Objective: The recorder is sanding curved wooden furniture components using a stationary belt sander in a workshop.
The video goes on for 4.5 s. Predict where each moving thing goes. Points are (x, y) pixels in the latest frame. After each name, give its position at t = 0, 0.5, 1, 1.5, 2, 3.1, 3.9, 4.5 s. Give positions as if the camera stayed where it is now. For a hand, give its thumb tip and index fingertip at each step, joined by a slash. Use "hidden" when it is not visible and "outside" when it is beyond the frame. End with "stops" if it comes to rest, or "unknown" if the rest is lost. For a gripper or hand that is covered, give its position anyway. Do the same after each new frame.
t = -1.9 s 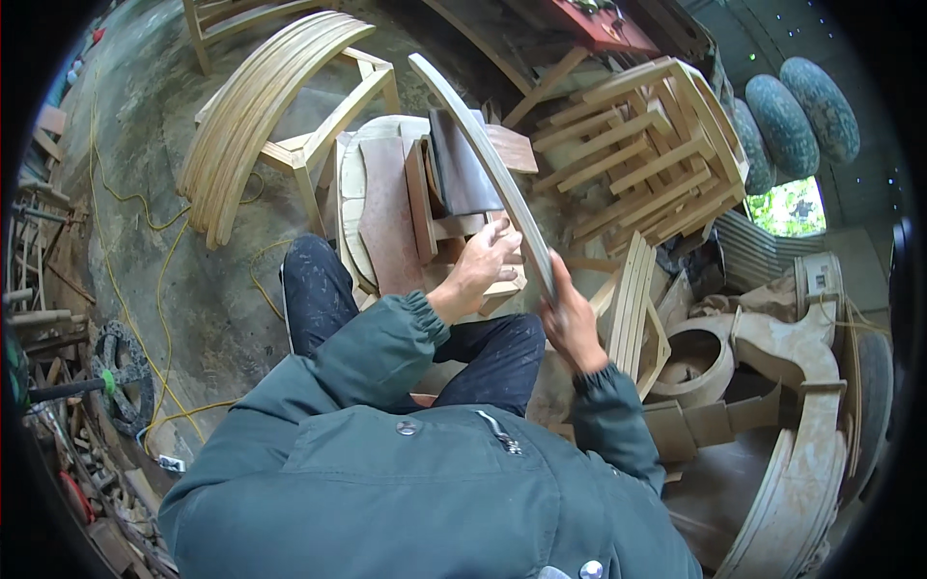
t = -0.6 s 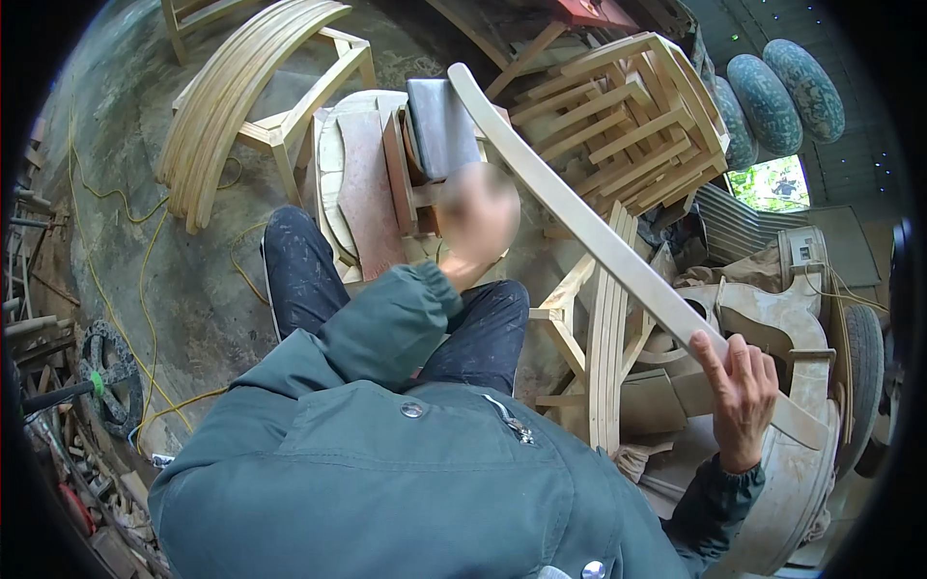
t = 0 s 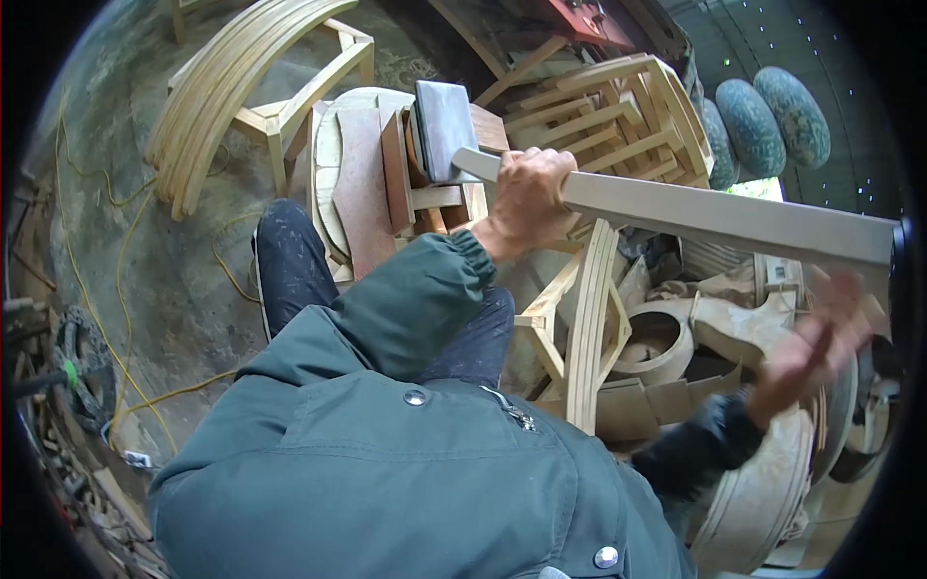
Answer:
curved wooden slat: (669, 207) (620, 117) (630, 115) (677, 151) (658, 181) (683, 336) (639, 290) (614, 199)
left hand: (577, 195)/(567, 180) (580, 134)/(571, 112) (562, 110)/(557, 94) (583, 135)/(588, 126) (554, 121)/(560, 103) (506, 292)/(516, 262) (521, 326)/(520, 301) (618, 262)/(610, 240)
right hand: (825, 315)/(855, 288) (691, 73)/(704, 59) (641, 122)/(651, 89) (702, 161)/(722, 141) (653, 189)/(684, 188) (775, 395)/(773, 379) (677, 298)/(668, 269) (503, 349)/(554, 298)

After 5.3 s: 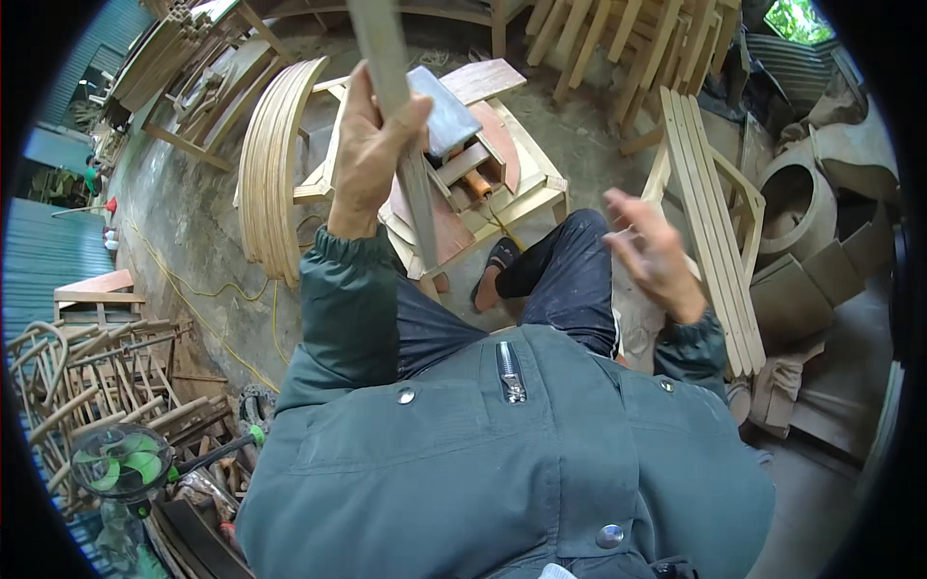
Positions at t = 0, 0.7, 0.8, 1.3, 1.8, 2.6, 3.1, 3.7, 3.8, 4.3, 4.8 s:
curved wooden slat: (388, 75) (554, 213) (554, 212) (504, 136) (374, 65) (533, 198) (402, 79) (402, 92) (444, 124) (447, 152) (406, 70)
left hand: (414, 95)/(390, 62) (522, 205)/(552, 188) (520, 203)/(547, 187) (518, 130)/(498, 92) (448, 171)/(429, 150) (580, 225)/(567, 208) (413, 177)/(402, 165) (122, 301)/(107, 213) (128, 291)/(116, 208) unknown
right hand: (612, 241)/(614, 195) (749, 385)/(768, 348) (748, 389)/(771, 349) (664, 244)/(657, 189) (467, 107)/(471, 79) (707, 377)/(714, 325) (526, 131)/(525, 97) (531, 185)/(530, 147) (585, 237)/(580, 191) (668, 283)/(660, 253) (577, 151)/(573, 115)

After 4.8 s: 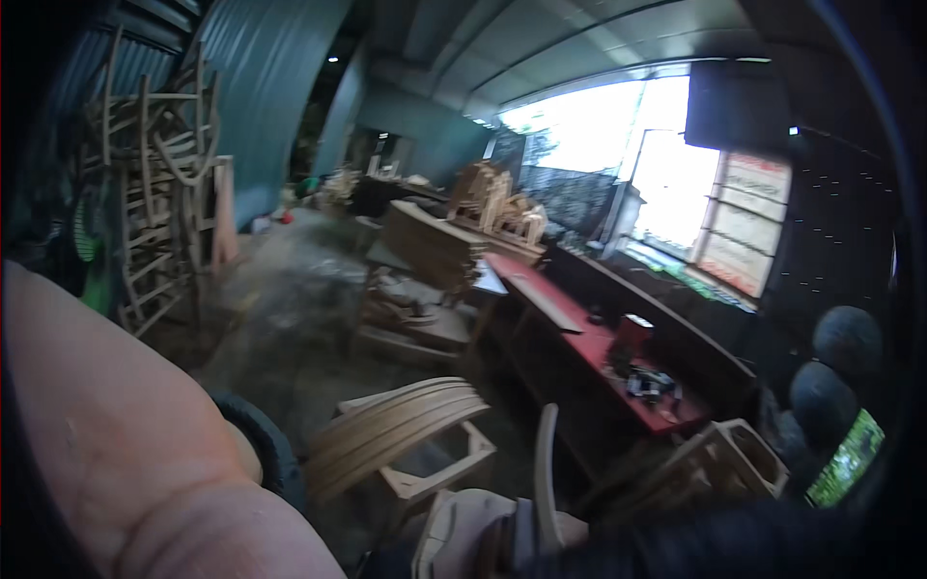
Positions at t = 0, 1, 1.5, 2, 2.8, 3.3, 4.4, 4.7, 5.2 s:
curved wooden slat: (546, 499) outside outside (551, 551) outside (559, 550) outside outside (560, 535)
left hand: (225, 189)/(244, 154) outside outside outside outside outside outside outside outside

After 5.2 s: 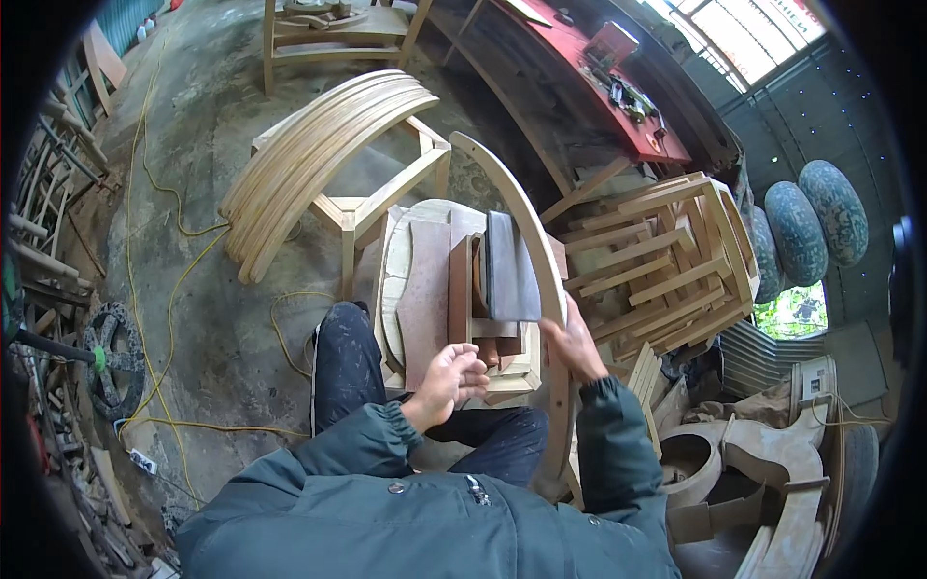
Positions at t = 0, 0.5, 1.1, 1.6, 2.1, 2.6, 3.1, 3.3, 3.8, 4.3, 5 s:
curved wooden slat: (547, 275) (523, 234) (564, 400) (547, 421) (510, 427) (500, 379) (501, 379) (498, 410) (493, 395) (498, 397) (497, 376)
left hand: (471, 354)/(476, 352) (475, 370)/(477, 366) (502, 340)/(534, 358) (553, 363)/(553, 314) (524, 314)/(521, 271) (499, 243)/(500, 205) (504, 228)/(507, 193) (507, 286)/(511, 245) (500, 258)/(503, 220) (500, 259)/(507, 221) (496, 242)/(502, 208)
right hand: (545, 325)/(556, 291) (560, 327)/(564, 288) (611, 556)/(623, 522) (557, 552)/(564, 527) (538, 539)/(538, 525) (530, 504)/(538, 481) (536, 531)/(557, 507) (540, 565)/(559, 543) (537, 562)/(555, 540) (533, 554)/(551, 534) (533, 538)/(548, 518)

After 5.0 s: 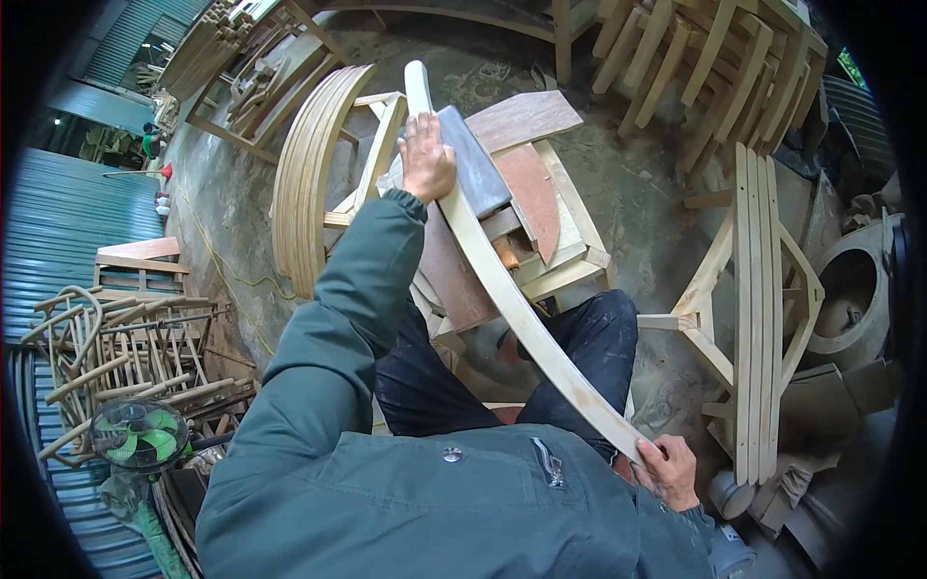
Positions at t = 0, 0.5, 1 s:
curved wooden slat: (497, 284) (470, 221) (451, 179)
left hand: (445, 148)/(430, 116) (434, 96)/(420, 71) (432, 89)/(411, 66)
right hand: (636, 465)/(644, 439) (596, 407)/(580, 389) (555, 341)/(533, 312)

